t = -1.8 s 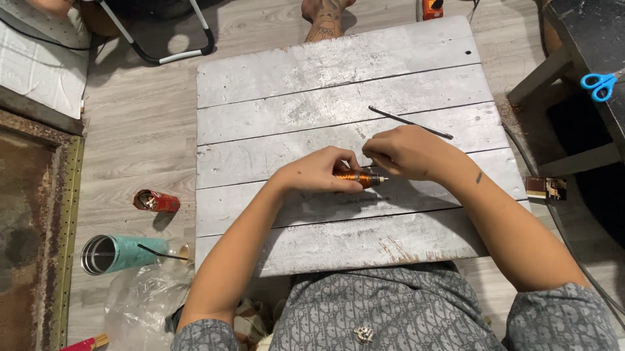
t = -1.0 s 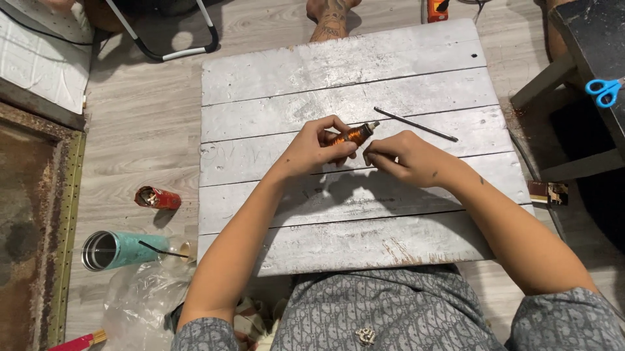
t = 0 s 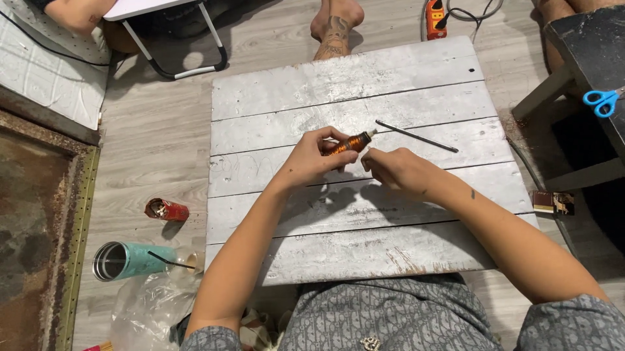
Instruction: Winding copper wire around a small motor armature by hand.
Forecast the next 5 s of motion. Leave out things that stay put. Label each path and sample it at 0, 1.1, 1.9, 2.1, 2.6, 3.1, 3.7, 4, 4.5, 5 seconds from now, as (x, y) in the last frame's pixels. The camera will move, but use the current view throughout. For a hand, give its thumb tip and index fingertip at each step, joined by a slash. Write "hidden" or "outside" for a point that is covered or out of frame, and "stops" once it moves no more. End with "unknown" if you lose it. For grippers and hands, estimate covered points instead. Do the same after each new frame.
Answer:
copper-wound motor armature: (348, 145) (348, 158) (344, 143) (339, 131) (351, 174) (345, 157) (332, 130) (328, 124) (347, 171) (342, 157)
left hand: (355, 157)/(351, 143) (360, 171)/(360, 155) (355, 155)/(348, 143) (347, 138)/(342, 127) (353, 186)/(354, 168) (354, 166)/(348, 149) (341, 139)/(339, 129) (336, 130)/(337, 124) (354, 182)/(351, 158) (351, 167)/(345, 152)
right hand: (374, 163)/(367, 165) (371, 166)/(373, 175) (370, 158)/(366, 158) (368, 155)/(363, 157) (379, 154)/(368, 157) (383, 158)/(372, 162) (373, 152)/(371, 156) (374, 151)/(370, 157) (382, 163)/(360, 158) (379, 165)/(370, 153)

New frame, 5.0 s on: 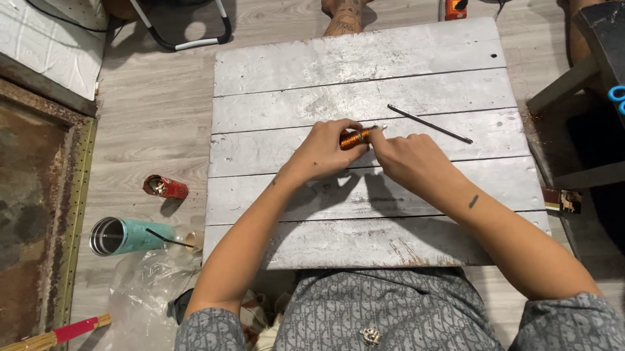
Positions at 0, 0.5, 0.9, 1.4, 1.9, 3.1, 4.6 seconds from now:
copper-wound motor armature: (353, 138) (352, 123) (355, 138) (357, 165) (353, 145) (355, 122) (354, 151)
left hand: (363, 149)/(357, 132) (364, 134)/(360, 118) (363, 152)/(365, 134) (362, 175)/(365, 169) (363, 153)/(364, 141) (364, 129)/(368, 115) (366, 160)/(367, 151)
right hand: (392, 149)/(383, 135) (381, 131)/(372, 149) (387, 141)/(382, 154) (389, 142)/(373, 144) (384, 139)/(379, 143) (378, 136)/(376, 147) (364, 153)/(366, 146)

